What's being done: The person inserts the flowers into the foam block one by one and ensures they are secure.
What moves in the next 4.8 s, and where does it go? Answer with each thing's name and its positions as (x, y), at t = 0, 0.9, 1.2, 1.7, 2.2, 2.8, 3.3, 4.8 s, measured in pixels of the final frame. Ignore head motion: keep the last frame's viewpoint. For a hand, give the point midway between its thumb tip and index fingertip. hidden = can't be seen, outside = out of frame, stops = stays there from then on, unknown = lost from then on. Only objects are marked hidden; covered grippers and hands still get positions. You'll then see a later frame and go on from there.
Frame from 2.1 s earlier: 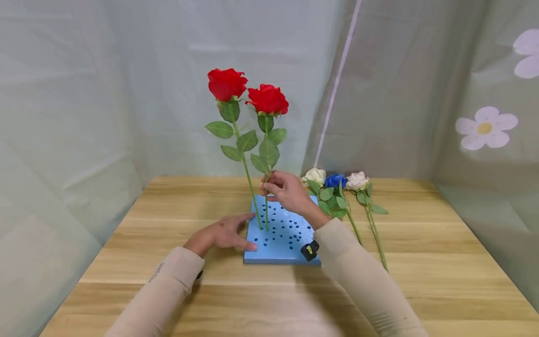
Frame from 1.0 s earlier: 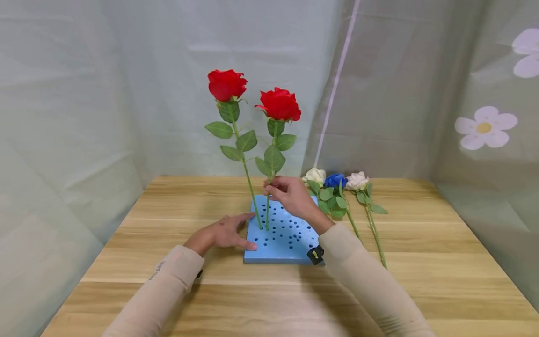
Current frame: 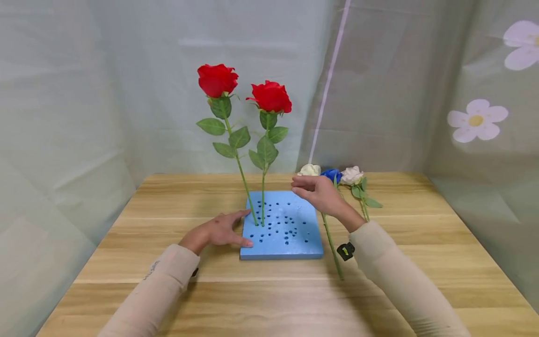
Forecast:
cream white rose: (325, 221) (325, 221) (325, 221) (325, 221) (325, 221) (325, 221) (324, 222) (322, 195)
right hand: (283, 186) (307, 185) (314, 188) (320, 203) (319, 215) (315, 221) (315, 223) (313, 199)

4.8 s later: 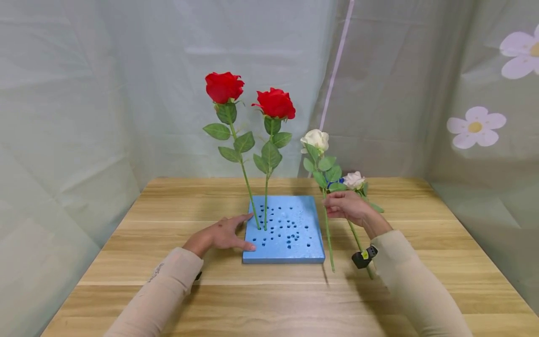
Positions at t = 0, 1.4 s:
cream white rose: (325, 199) (312, 169)
right hand: (315, 203) (303, 186)

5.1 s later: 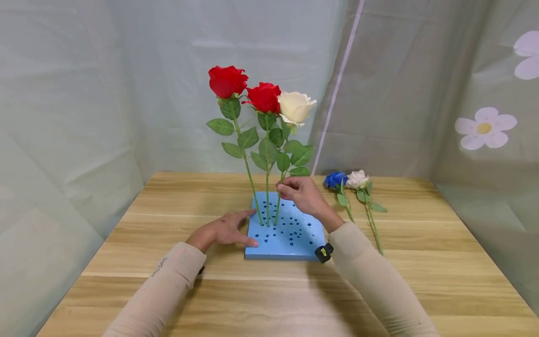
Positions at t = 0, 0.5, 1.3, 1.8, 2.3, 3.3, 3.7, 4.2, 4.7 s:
cream white rose: (286, 158) (290, 160) (289, 160) (293, 161) (304, 162) (296, 159) (290, 164) (287, 162) (279, 163)
right hand: (268, 188) (272, 188) (270, 188) (272, 188) (277, 190) (272, 196) (269, 200) (266, 200) (265, 203)

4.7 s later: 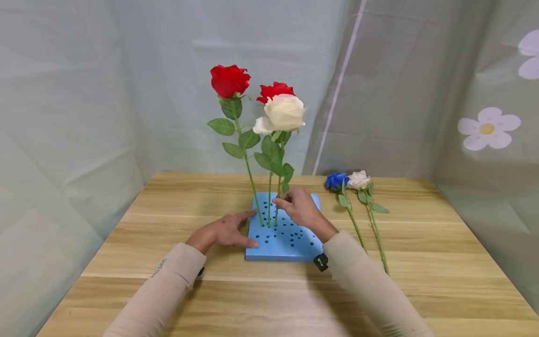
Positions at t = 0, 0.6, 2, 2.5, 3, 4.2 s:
cream white rose: (280, 163) (283, 163) (308, 164) (313, 165) (308, 162) (301, 161)
right hand: (266, 203) (267, 205) (273, 207) (276, 207) stops

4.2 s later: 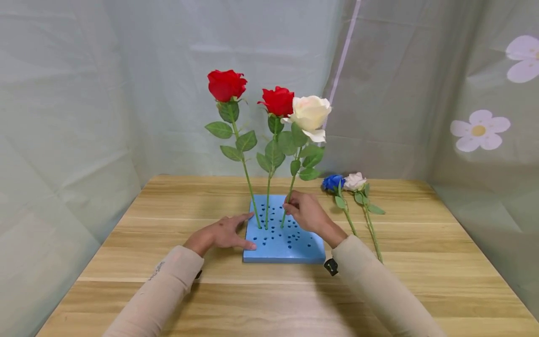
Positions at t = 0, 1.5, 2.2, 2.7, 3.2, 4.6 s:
cream white rose: (297, 164) (280, 166) stops
right hand: (275, 208) (270, 210) (290, 208) (304, 206) (319, 205) (337, 215)

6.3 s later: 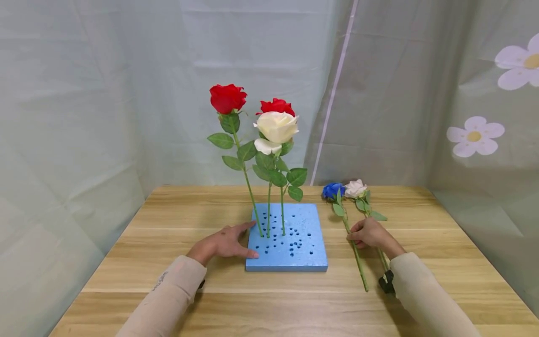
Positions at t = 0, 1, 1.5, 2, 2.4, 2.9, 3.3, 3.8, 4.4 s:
blue rose: (350, 234) (349, 227) (348, 219) (350, 212) (346, 209) (345, 205) (345, 200) (344, 194) (339, 184)
right hand: (341, 238) (341, 230) (339, 223) (340, 216) (336, 213) (335, 210) (335, 207) (334, 203) (328, 196)

